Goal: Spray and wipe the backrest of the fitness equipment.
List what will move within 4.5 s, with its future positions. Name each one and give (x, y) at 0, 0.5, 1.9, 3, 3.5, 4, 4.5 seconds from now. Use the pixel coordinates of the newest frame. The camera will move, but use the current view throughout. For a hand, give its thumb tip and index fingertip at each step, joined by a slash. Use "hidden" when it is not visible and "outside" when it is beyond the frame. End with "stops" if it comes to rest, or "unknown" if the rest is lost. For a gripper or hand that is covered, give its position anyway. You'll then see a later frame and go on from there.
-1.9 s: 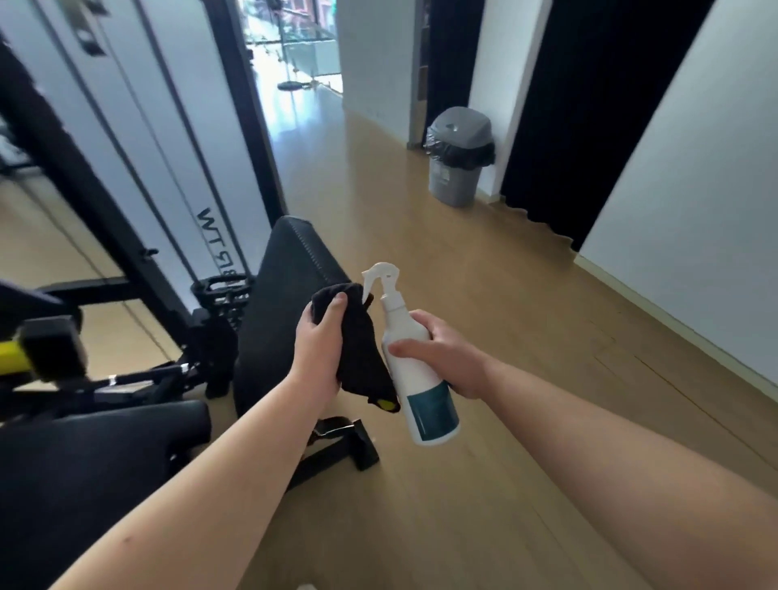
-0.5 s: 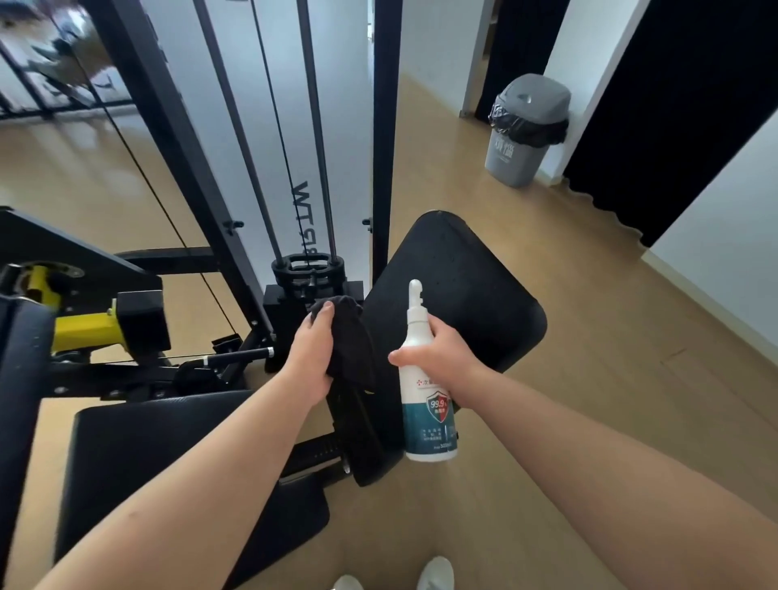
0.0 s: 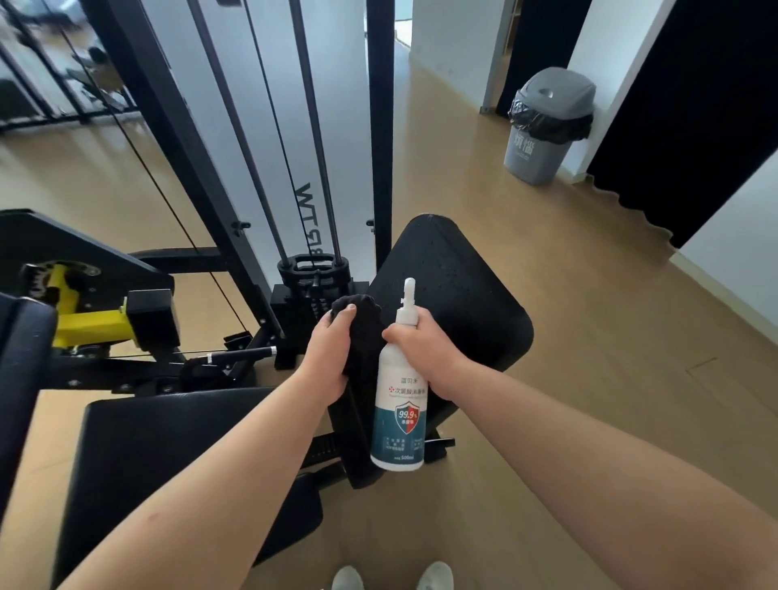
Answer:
black and yellow towel: (363, 335) (363, 322) (396, 331) (353, 301) (365, 302) (387, 305) (435, 294)
white spray bottle with teal label: (401, 389) (409, 371) (412, 432) (372, 344) (385, 366) (399, 375) (472, 359)
left hand: (353, 308)/(363, 308) (351, 287)/(363, 290) (390, 294)/(392, 295) (343, 273)/(350, 277) (367, 265)/(368, 269) (401, 262)/(413, 265) (415, 247)/(430, 231)
right hand: (383, 331)/(391, 323) (396, 308)/(403, 308) (412, 359)/(425, 359) (361, 290)/(369, 295) (376, 305)/(383, 306) (388, 318)/(397, 311) (462, 294)/(471, 298)

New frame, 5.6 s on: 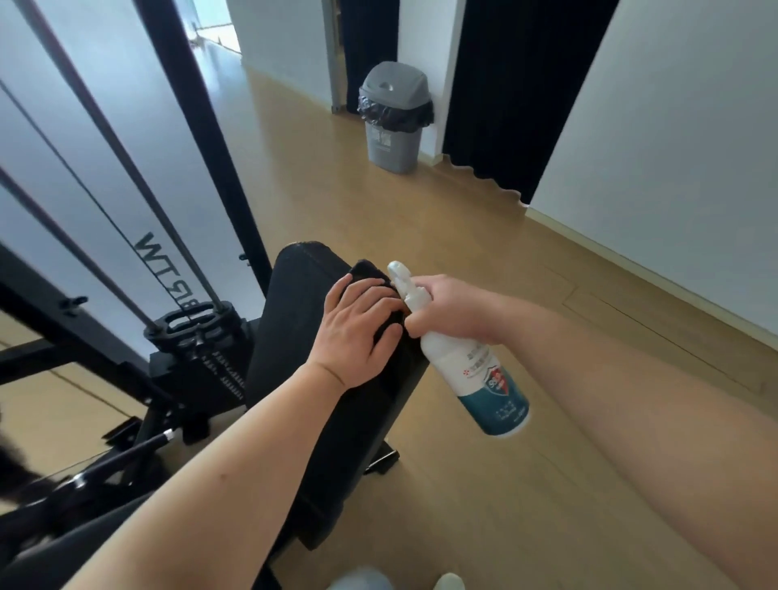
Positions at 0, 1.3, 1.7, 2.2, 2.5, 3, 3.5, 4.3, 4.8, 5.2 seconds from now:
black and yellow towel: (372, 298) (306, 263) (367, 320) (398, 331) (392, 359) (392, 357) (370, 379) (297, 315) (290, 301) (304, 314)
white spray bottle with teal label: (466, 362) (449, 323) (494, 362) (511, 398) (503, 416) (504, 451) (490, 496) (361, 441) (364, 419) (342, 403)
left hand: (395, 320)/(400, 309) (342, 261)/(361, 277) (419, 333)/(429, 343) (433, 353)/(418, 302) (409, 384)/(382, 337) (415, 362)/(368, 320) (389, 387)/(343, 357) (310, 303)/(268, 291) (312, 300)/(277, 275) (349, 325)/(302, 287)
right hand: (410, 328)/(398, 313) (400, 302)/(381, 273) (448, 344)/(430, 329) (457, 373)/(445, 352) (456, 395)/(434, 368) (456, 437)/(439, 408) (438, 466)/(426, 444) (323, 390)/(321, 355) (332, 365)/(332, 322) (304, 355)/(308, 306)

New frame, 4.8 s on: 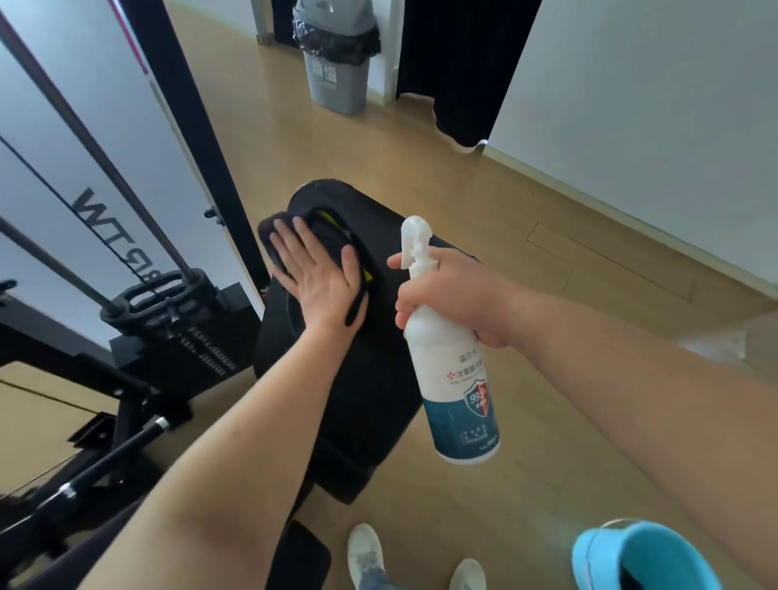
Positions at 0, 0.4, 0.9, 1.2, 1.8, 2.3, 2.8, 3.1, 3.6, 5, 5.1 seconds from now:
black and yellow towel: (316, 249) (337, 262) (295, 240) (280, 321) (251, 354) (252, 396) (291, 411) (308, 428) (364, 474) (321, 334) (301, 321)
white spray bottle with teal label: (447, 362) (417, 350) (396, 358) (377, 395) (342, 433) (342, 452) (386, 484) (431, 523) (488, 573) (420, 474) (403, 462)
left hand: (344, 245)/(294, 220) (390, 269)/(329, 231) (298, 235)/(275, 218) (264, 300)/(269, 298) (213, 324)/(228, 315) (213, 375)/(230, 368) (257, 391)/(270, 379) (276, 410)/(280, 398) (337, 458)/(329, 437) (343, 312)/(296, 296) (310, 292)/(270, 282)
right hand: (404, 310)/(386, 264) (368, 304)/(351, 250) (350, 319)/(334, 264) (333, 361)/(314, 311) (287, 391)/(295, 366) (289, 403)/(301, 383) (325, 432)/(335, 412) (370, 467)/(378, 449) (420, 507)/(429, 478) (374, 418)/(385, 404) (357, 407)/(368, 393)

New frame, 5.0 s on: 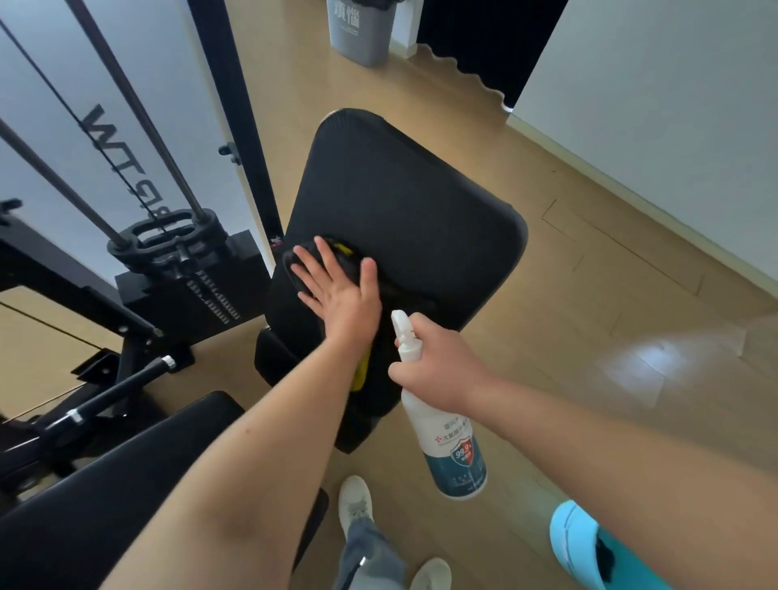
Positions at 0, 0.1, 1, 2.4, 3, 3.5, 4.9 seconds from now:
black and yellow towel: (342, 280) (321, 265) (400, 343) (363, 365) (298, 298) (284, 322) (293, 330)
white spray bottle with teal label: (439, 421) (421, 409) (511, 460) (447, 474) (367, 403) (361, 406) (366, 399)
left hand: (367, 258)/(318, 238) (333, 235)/(290, 222) (457, 377)/(441, 315) (386, 349)/(342, 320) (283, 249)/(251, 241) (256, 270)/(266, 282) (312, 317)/(271, 310)
right hand: (394, 364)/(408, 351) (377, 353)/(390, 339) (464, 390)/(469, 378) (407, 412)/(401, 386) (329, 355)/(324, 331) (322, 370)/(310, 346) (322, 369)/(308, 341)

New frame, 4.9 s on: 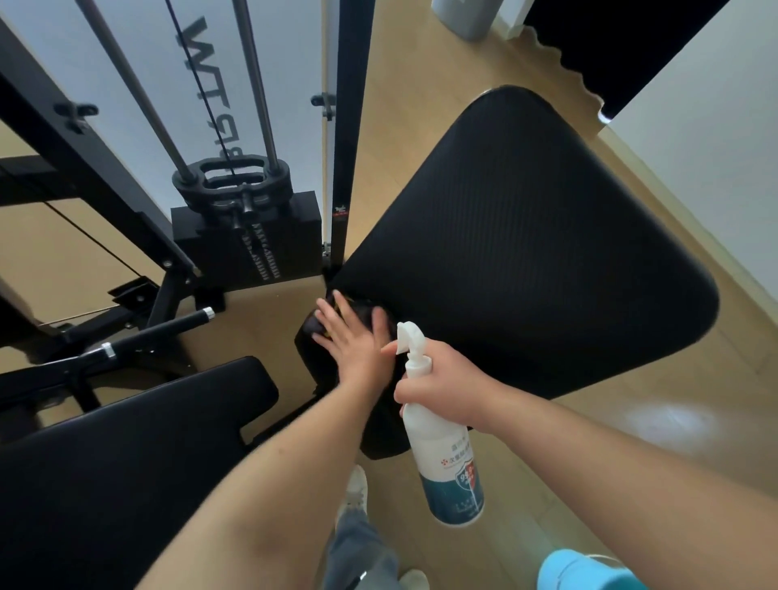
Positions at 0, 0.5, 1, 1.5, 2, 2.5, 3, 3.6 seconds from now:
black and yellow towel: (354, 322) (356, 336) (403, 411) (465, 449) (503, 454) (442, 481) (378, 477) (295, 432)
white spray bottle with teal label: (440, 440) (464, 469) (532, 575) outside outside outside outside (394, 502)
left hand: (378, 314)/(335, 294) (364, 316)/(328, 309) (415, 397)/(377, 382) (448, 425)/(433, 425) (508, 402)/(487, 404) (442, 464)/(428, 459) (359, 452)/(350, 445) (267, 408)/(270, 404)
right hand: (397, 392)/(381, 349) (423, 419)/(402, 374) (486, 514)/(457, 467) (529, 583)/(508, 530) (554, 558)/(536, 508) (542, 569)/(525, 496) (459, 546)/(457, 537) (338, 444)/(350, 422)

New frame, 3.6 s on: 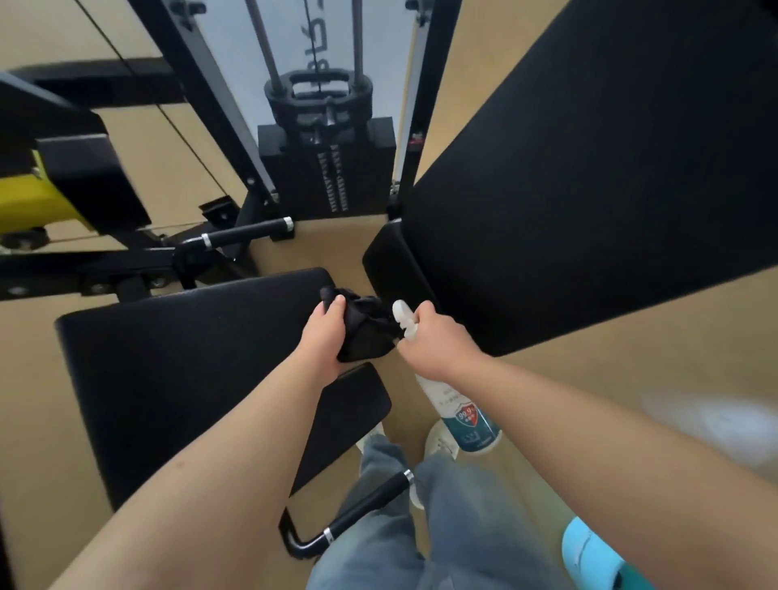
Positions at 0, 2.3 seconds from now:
white spray bottle with teal label: (451, 395) (404, 353)
left hand: (341, 298)/(342, 299) (350, 321)/(351, 322)
right hand: (404, 337)/(415, 321) (378, 299)/(387, 301)

